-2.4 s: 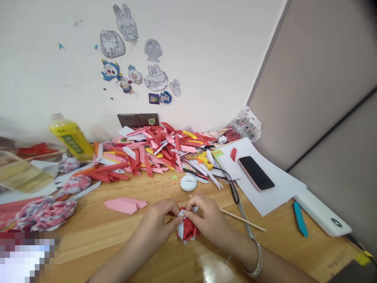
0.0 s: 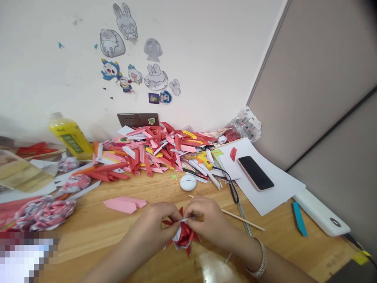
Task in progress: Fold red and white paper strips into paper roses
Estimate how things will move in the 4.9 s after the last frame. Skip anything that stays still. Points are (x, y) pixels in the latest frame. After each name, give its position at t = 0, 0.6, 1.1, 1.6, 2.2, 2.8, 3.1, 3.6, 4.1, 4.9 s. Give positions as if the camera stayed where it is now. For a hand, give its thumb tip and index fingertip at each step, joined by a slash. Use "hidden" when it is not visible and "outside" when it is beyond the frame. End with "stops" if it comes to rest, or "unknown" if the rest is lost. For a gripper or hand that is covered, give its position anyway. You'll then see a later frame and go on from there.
red and white paper rose: (183, 233) (182, 236) (182, 235) (185, 218) (187, 215) (185, 224) (184, 242) (184, 235) (184, 231) (184, 235)
left hand: (176, 223)/(181, 228) (184, 214)/(175, 222) (180, 213)/(174, 222) (179, 203)/(176, 209) (182, 210)/(187, 208) (181, 216)/(182, 221) (185, 225)/(180, 224) (186, 220)/(180, 226) (184, 215)/(181, 224) (179, 222)/(180, 231)
right hand: (187, 219)/(183, 225) (182, 223)/(177, 228) (182, 220)/(176, 234) (194, 197)/(188, 192) (190, 207)/(187, 204) (184, 215)/(190, 216) (179, 229)/(187, 219) (183, 223)/(190, 222) (186, 219)/(184, 216) (186, 220)/(187, 228)

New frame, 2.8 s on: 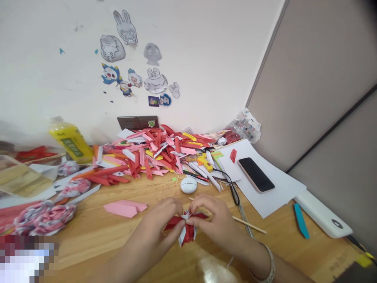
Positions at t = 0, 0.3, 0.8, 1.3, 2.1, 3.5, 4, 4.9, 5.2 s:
red and white paper rose: (187, 228) (185, 247) (185, 239) (185, 235) (186, 239) (183, 237) (182, 236) (185, 233) (183, 237)
left hand: (182, 219)/(183, 225) (187, 229)/(182, 228) (187, 224)/(182, 230) (185, 218)/(183, 228) (180, 226)/(181, 235) (184, 213)/(177, 223) (181, 210)/(174, 220) (185, 209)/(176, 221) (184, 209)/(177, 220)
right hand: (186, 219)/(191, 219) (180, 233)/(188, 222) (184, 227)/(191, 226) (187, 222)/(186, 219) (187, 224)/(189, 231) (186, 224)/(180, 226) (186, 232)/(173, 230) (192, 211)/(180, 222) (192, 225)/(178, 230)

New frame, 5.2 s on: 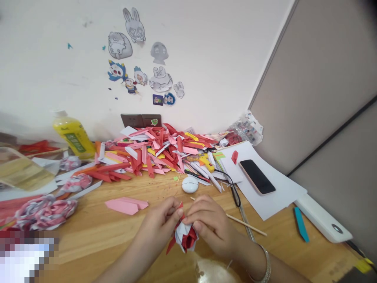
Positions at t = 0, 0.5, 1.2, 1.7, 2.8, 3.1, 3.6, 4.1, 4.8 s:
red and white paper rose: (186, 235) (188, 238) (185, 200) (176, 201) (173, 220) (174, 222) (175, 225) (175, 229) (174, 230)
wooden stick: (229, 216) (229, 216) (229, 216) (229, 216) (214, 208) (210, 211) (212, 208) (211, 209) (216, 220)
left hand: (186, 208)/(179, 219) (187, 210)/(182, 223) (182, 210)/(179, 191) unknown
right hand: (195, 223)/(181, 229) (193, 219)/(185, 232) (194, 191)/(193, 201) (187, 208)/(184, 213) (190, 203)/(186, 207) (182, 213)/(179, 219) (180, 214)/(181, 221) (178, 222)/(179, 221) (181, 224)/(178, 226)

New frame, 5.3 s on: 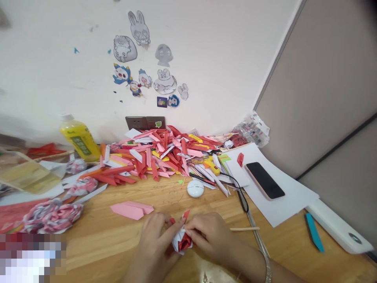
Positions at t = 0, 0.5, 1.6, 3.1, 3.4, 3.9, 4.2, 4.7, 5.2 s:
right hand: (186, 229)/(185, 237) (190, 228)/(187, 231) (188, 231)/(184, 225) (190, 228)/(186, 229) (188, 229)/(186, 234) (187, 235)/(182, 233) (186, 233)/(182, 235) (189, 237)/(183, 236) (188, 229)/(188, 227)

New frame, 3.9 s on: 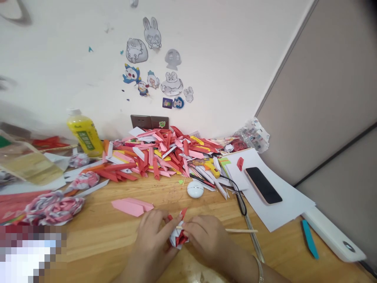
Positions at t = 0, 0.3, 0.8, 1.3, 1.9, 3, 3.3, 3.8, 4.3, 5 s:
red and white paper rose: (178, 234) (178, 236) (180, 238) (179, 233) (179, 232) (178, 232) (179, 232) (178, 233) (184, 235) (175, 216)
wooden stick: (219, 230) (217, 230) (220, 234) (220, 228) (218, 230) (217, 229) (217, 230) (216, 229) (224, 219) (222, 222)
left hand: (173, 231)/(182, 218) (172, 230)/(182, 218) (174, 231)/(183, 220) (170, 230)/(181, 216) (172, 227)/(181, 217) (171, 230)/(181, 216) (172, 230)/(181, 217) (173, 231)/(181, 217) (184, 242)/(178, 208) (177, 232)/(176, 204)
right hand: (187, 233)/(182, 231) (186, 231)/(181, 233) (188, 235)/(182, 234) (188, 227)/(187, 225) (190, 228)/(186, 230) (187, 232)/(184, 224) (187, 232)/(185, 230) (188, 233)/(182, 220) (193, 212)/(191, 213) (196, 220)/(194, 224)

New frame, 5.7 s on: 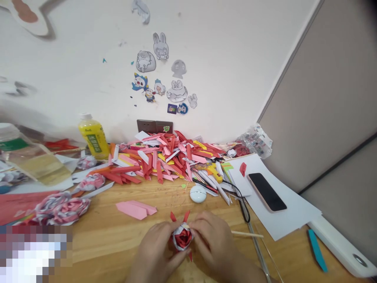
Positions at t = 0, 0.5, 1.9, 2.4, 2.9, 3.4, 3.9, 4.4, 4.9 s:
wooden stick: (224, 231) (227, 233) (225, 234) (225, 238) (227, 240) (228, 241) (225, 236) stops
right hand: (194, 229)/(188, 231) (193, 231)/(188, 235) (193, 233)/(188, 233) (195, 236)/(190, 238) (195, 235)/(188, 237) (193, 237)/(188, 239) (193, 234)/(190, 235) (195, 235)/(193, 240) (196, 237)/(190, 238)

